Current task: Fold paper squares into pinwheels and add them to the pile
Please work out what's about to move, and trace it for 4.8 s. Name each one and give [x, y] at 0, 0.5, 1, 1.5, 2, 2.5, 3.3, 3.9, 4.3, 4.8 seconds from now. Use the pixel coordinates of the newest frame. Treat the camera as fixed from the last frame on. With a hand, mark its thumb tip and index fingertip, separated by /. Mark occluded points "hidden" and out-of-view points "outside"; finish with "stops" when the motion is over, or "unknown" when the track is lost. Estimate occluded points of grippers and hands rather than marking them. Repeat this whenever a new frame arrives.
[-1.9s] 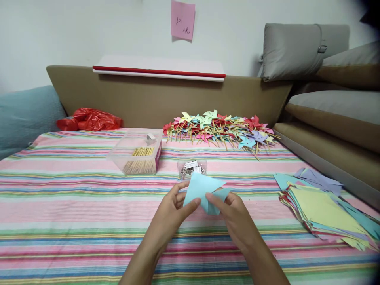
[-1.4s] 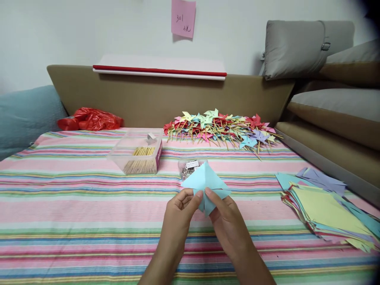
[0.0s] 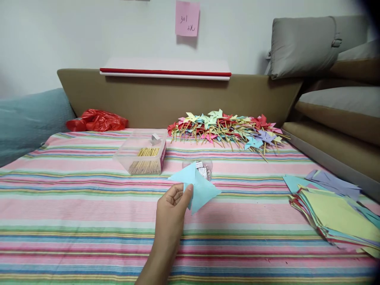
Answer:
light blue paper pinwheel: [195, 186] [198, 188] [201, 188] [205, 186] [206, 187] [206, 187] [206, 186] [216, 210] [214, 209] [219, 191]
left hand: [195, 186]/[193, 194] [197, 186]/[195, 196] [198, 189]/[197, 196] [206, 193]/[202, 203] [210, 195]/[204, 206] [211, 196]/[205, 206] [211, 195]/[205, 205] [213, 208]/[209, 216] [210, 209]/[209, 217] [219, 202]/[217, 200]

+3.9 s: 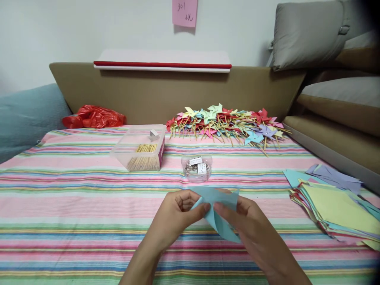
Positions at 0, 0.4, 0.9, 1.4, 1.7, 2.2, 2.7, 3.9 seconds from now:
light blue paper pinwheel: [214, 206] [213, 205] [218, 187] [209, 189] [195, 183] [196, 183] [202, 185] [203, 186]
left hand: [212, 204]/[208, 212] [209, 205]/[207, 213] [218, 198]/[216, 196] [205, 189]/[202, 204] [190, 182]/[190, 192] [193, 183]/[189, 198] [202, 187]/[197, 201] [205, 189]/[198, 205]
right hand: [217, 201]/[209, 202] [210, 204]/[205, 196] [216, 188]/[213, 185] [207, 192]/[205, 183] [219, 194]/[222, 176] [206, 202]/[201, 203] [210, 194]/[210, 201] [211, 194]/[211, 201]

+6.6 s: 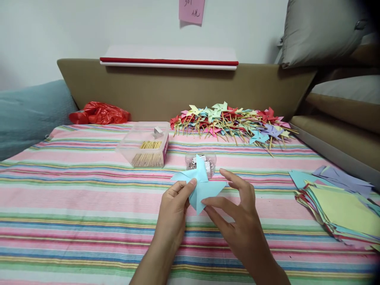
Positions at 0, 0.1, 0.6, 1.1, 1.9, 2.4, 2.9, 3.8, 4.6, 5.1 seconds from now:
light blue paper pinwheel: [199, 184] [200, 184] [204, 183] [208, 184] [209, 183] [207, 182] [207, 182] [151, 168] [134, 172] [136, 173]
left hand: [196, 179]/[190, 194] [197, 179]/[191, 195] [206, 185]/[203, 198] [209, 188]/[205, 200] [210, 189]/[206, 199] [209, 188]/[204, 199] [209, 187]/[205, 197] [149, 169]/[149, 168] [132, 173]/[136, 178] [134, 174]/[139, 183]
right hand: [211, 202]/[204, 204] [211, 203]/[204, 205] [216, 194]/[216, 195] [216, 194]/[217, 199] [213, 194]/[213, 200] [212, 192]/[209, 199] [212, 193]/[209, 199] [217, 184]/[214, 185] [187, 169]/[188, 166] [187, 163]/[191, 162]

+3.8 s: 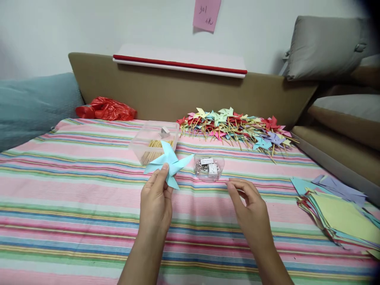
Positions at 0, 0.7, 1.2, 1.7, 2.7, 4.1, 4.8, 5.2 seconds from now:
light blue paper pinwheel: [168, 165] [154, 167] [157, 169] [198, 174] [219, 177] [221, 177] [222, 204] [218, 201]
small metal pin: hidden hidden hidden [222, 181] [223, 187] hidden [223, 191] [219, 193]
left hand: [166, 167]/[166, 165] [153, 169]/[155, 174] [156, 170]/[158, 178] [197, 176]/[193, 186] [216, 183]/[212, 191] [219, 188]/[217, 182] [207, 200]/[221, 197] [208, 199]/[219, 197]
right hand: [231, 184]/[226, 186] [194, 170]/[195, 166] [196, 163]/[200, 163] [227, 181]/[224, 184] [229, 188]/[223, 192] [228, 185]/[227, 188] [226, 196]/[227, 195] [223, 197]/[223, 198]

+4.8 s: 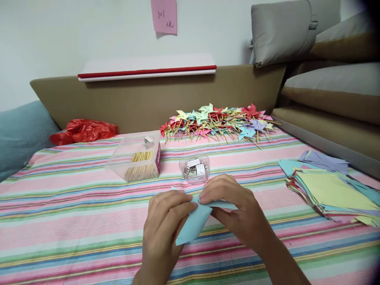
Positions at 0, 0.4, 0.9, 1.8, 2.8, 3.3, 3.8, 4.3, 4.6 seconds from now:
light blue paper pinwheel: [199, 215] [197, 211] [207, 191] [204, 194] hidden hidden [214, 181] [233, 179] [228, 212]
thin wooden stick: hidden hidden hidden hidden hidden hidden [160, 159] [191, 198] [209, 199]
left hand: [187, 213]/[197, 207] [187, 211]/[196, 207] [191, 211]/[195, 190] [187, 207]/[195, 193] [143, 161]/[140, 160] [145, 162]/[142, 162] [158, 149]/[160, 163] [191, 192]/[194, 204] [202, 203]/[205, 211]
right hand: [203, 205]/[201, 204] [203, 205]/[201, 207] [207, 190]/[203, 191] [205, 195]/[202, 199] unknown

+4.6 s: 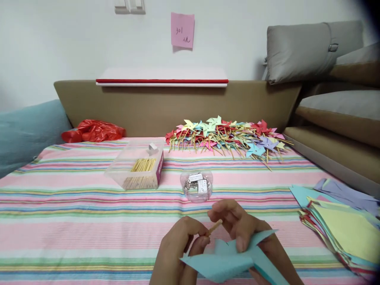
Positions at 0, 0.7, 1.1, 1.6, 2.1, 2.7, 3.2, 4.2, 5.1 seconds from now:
light blue paper pinwheel: [233, 257] [230, 254] [230, 255] [225, 257] [219, 234] [228, 195] [214, 187] [229, 155] [265, 143]
small metal pin: hidden hidden hidden hidden hidden hidden [213, 184] [229, 155] hidden
thin wooden stick: [211, 230] [212, 238] [211, 238] [208, 242] [209, 231] [210, 220] [204, 219] [252, 183] hidden
left hand: [202, 234]/[205, 245] [201, 243]/[207, 246] [200, 241]/[206, 245] [189, 243]/[192, 250] [190, 238]/[200, 239] [203, 229]/[205, 241] [207, 224]/[206, 236] [199, 212]/[204, 216] [196, 210]/[201, 224]
right hand: [249, 246]/[241, 254] [242, 251]/[231, 249] [243, 250]/[230, 249] [246, 251]/[230, 251] [232, 229]/[228, 229] [232, 199]/[228, 199] [242, 192]/[224, 188] [258, 193]/[252, 202] unknown

